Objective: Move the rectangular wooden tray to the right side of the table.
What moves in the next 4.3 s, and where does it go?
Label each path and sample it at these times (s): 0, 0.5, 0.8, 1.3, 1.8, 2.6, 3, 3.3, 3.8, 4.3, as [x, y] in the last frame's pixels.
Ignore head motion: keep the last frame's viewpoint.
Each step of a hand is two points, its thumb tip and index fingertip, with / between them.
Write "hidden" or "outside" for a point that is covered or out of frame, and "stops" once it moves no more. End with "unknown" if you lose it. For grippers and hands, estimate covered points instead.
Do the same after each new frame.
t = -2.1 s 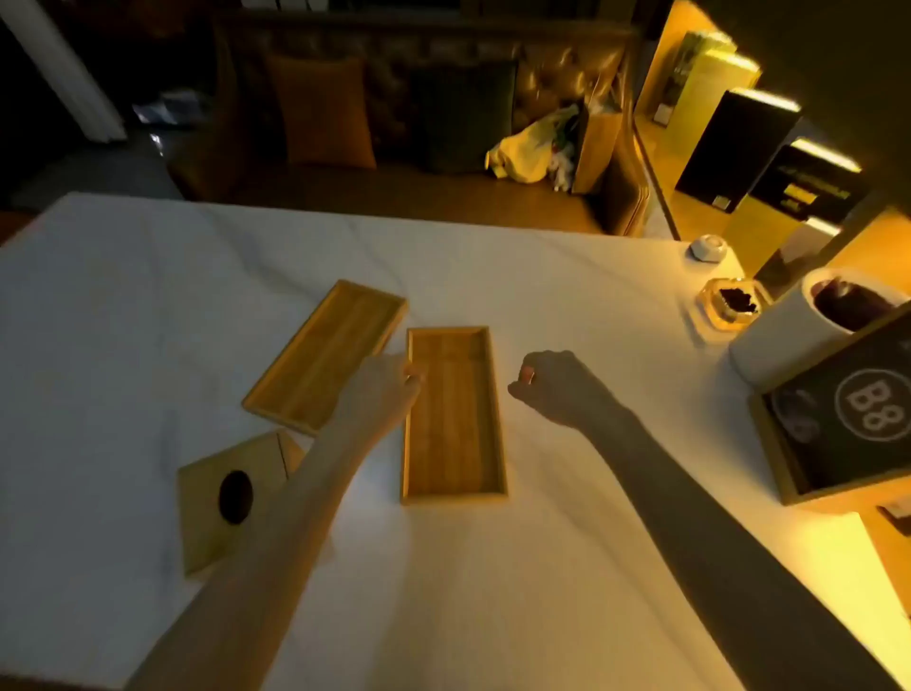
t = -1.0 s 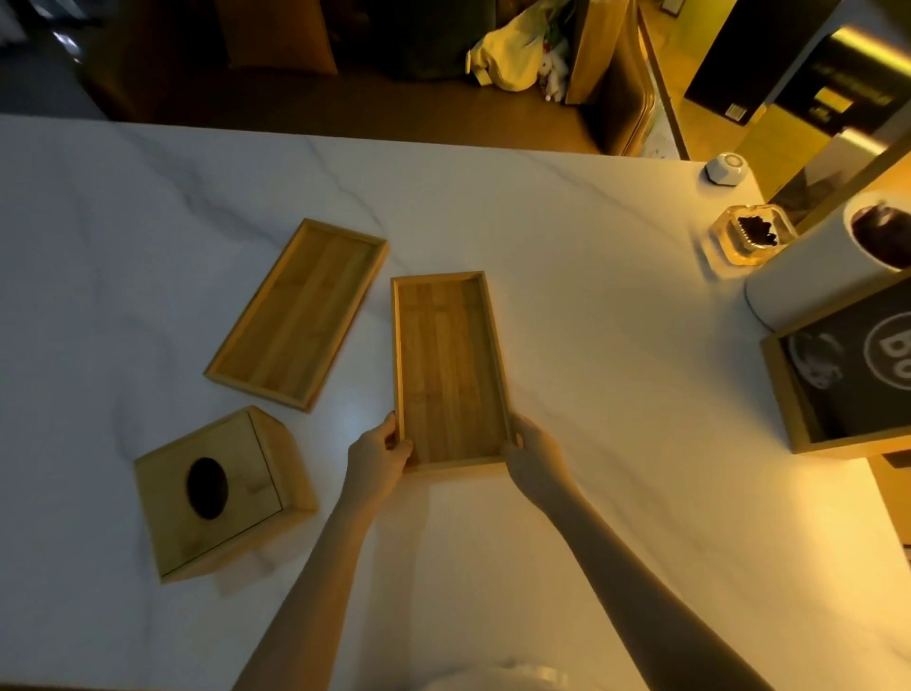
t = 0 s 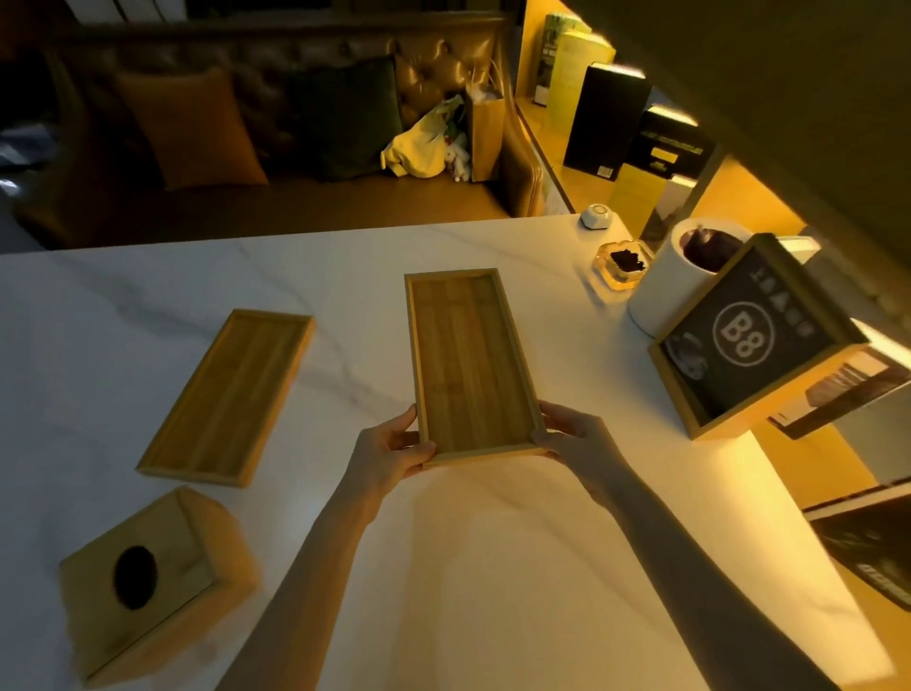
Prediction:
rectangular wooden tray: [471, 363] [590, 351] [603, 356] [608, 358] stops
left hand: [434, 445]/[425, 408] [559, 411]/[546, 384] [576, 411]/[566, 383] [581, 410]/[571, 381] [584, 418]/[582, 400] [607, 454]/[583, 410] [619, 460]/[601, 414] [620, 460]/[602, 413] [614, 460]/[600, 412] [582, 425]/[576, 431]
right hand: [535, 435]/[529, 404] [655, 415]/[644, 391] [662, 416]/[656, 397] [667, 414]/[664, 395] [669, 418]/[663, 412] [646, 474]/[652, 437] [668, 466]/[669, 434] [669, 466]/[669, 435] [665, 467]/[665, 435] [643, 411]/[643, 416]

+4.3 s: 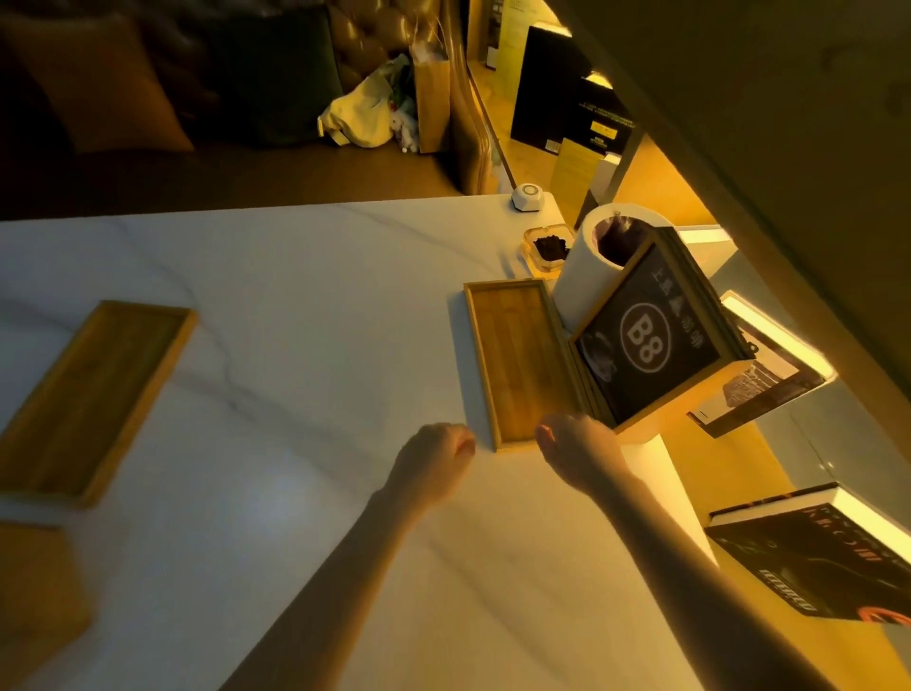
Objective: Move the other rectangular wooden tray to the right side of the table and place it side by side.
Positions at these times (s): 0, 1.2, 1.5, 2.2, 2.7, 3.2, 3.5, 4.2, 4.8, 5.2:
rectangular wooden tray: [93, 399] [93, 399] [116, 399] [121, 375] [242, 329] [381, 345] [410, 352] [420, 362] stops
left hand: [469, 438]/[467, 443] outside outside/[1, 469] outside/[4, 431] [123, 413]/[135, 388] [304, 407]/[311, 390] [346, 409]/[347, 392] [365, 425]/[359, 406] [370, 437]/[361, 416] [368, 445]/[357, 416]
right hand: [538, 422]/[543, 425] [82, 480]/[125, 438] [57, 486]/[97, 455] [105, 451]/[128, 435] [259, 410]/[275, 393] [422, 412]/[424, 407] [455, 416]/[456, 411] [469, 426]/[466, 426] [470, 432]/[469, 429] [467, 434]/[470, 422]

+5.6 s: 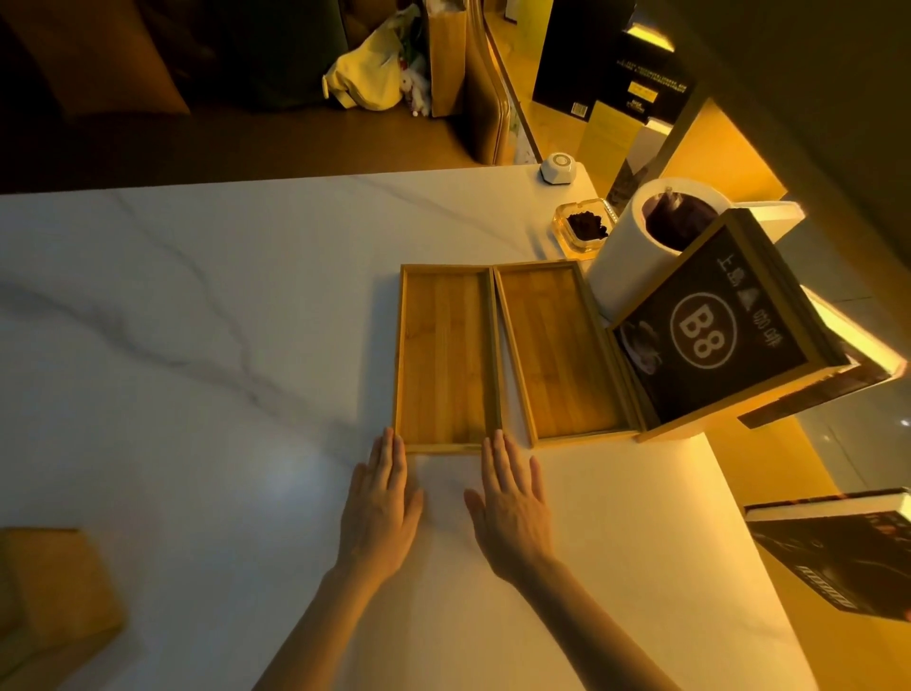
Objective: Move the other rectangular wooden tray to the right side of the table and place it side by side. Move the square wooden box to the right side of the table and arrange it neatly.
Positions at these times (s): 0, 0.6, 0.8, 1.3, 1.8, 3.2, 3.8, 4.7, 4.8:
square wooden tissue box: [46, 603] [46, 603] [46, 603] [46, 603] [46, 603] [47, 597] [116, 546] [505, 470] [534, 476]
left hand: [423, 473]/[395, 437] [441, 484]/[416, 447] [445, 486]/[419, 447] [452, 490]/[422, 445] [432, 488]/[420, 440] outside outside [463, 458]/[452, 443] [502, 463]/[486, 451]
right hand: [465, 481]/[489, 449] [495, 473]/[516, 453] [499, 475]/[517, 455] [490, 488]/[514, 441] [498, 470]/[511, 430] outside/[48, 625] [65, 617]/[109, 599] [582, 532]/[565, 523] [618, 532]/[599, 525]

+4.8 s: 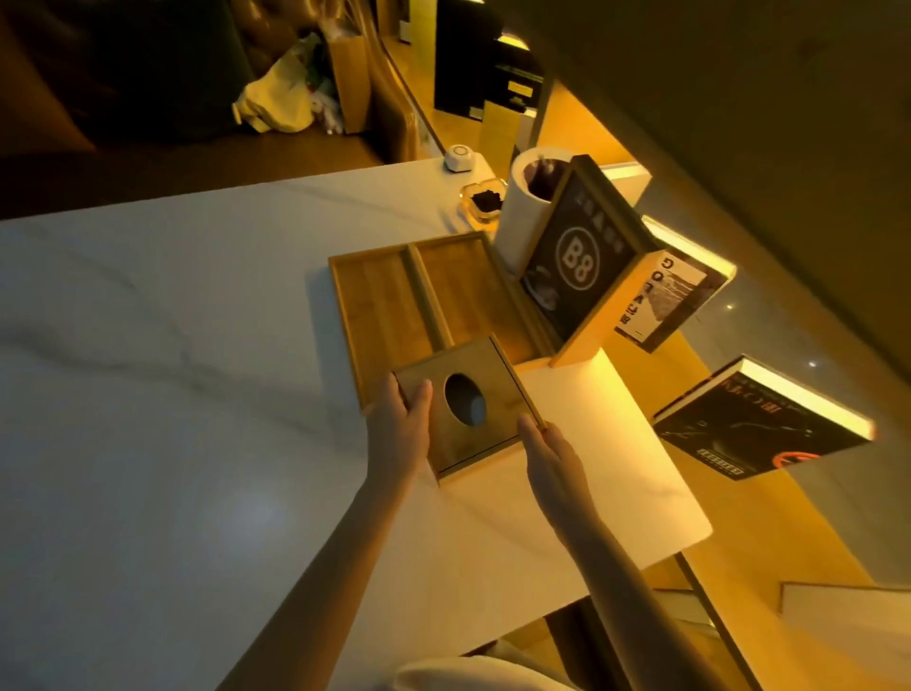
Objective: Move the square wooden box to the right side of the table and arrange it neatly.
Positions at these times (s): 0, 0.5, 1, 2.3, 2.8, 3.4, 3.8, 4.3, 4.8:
square wooden tissue box: [465, 405] [534, 417] [541, 419] [549, 414] [584, 397] [619, 376] [622, 374] stops
left hand: [424, 375]/[412, 375] [497, 399]/[482, 396] [508, 409]/[469, 381] [525, 450]/[500, 386] [565, 429]/[537, 369] [601, 410]/[571, 353] [608, 409]/[574, 355] [607, 407]/[576, 353] [555, 339]/[523, 347]
right hand: [523, 410]/[514, 418] [591, 416]/[582, 426] [588, 425]/[582, 439] [532, 451]/[566, 417] [573, 433]/[608, 397] [614, 414]/[641, 375] [622, 414]/[643, 373] [615, 415]/[644, 372] [528, 355]/[519, 354]

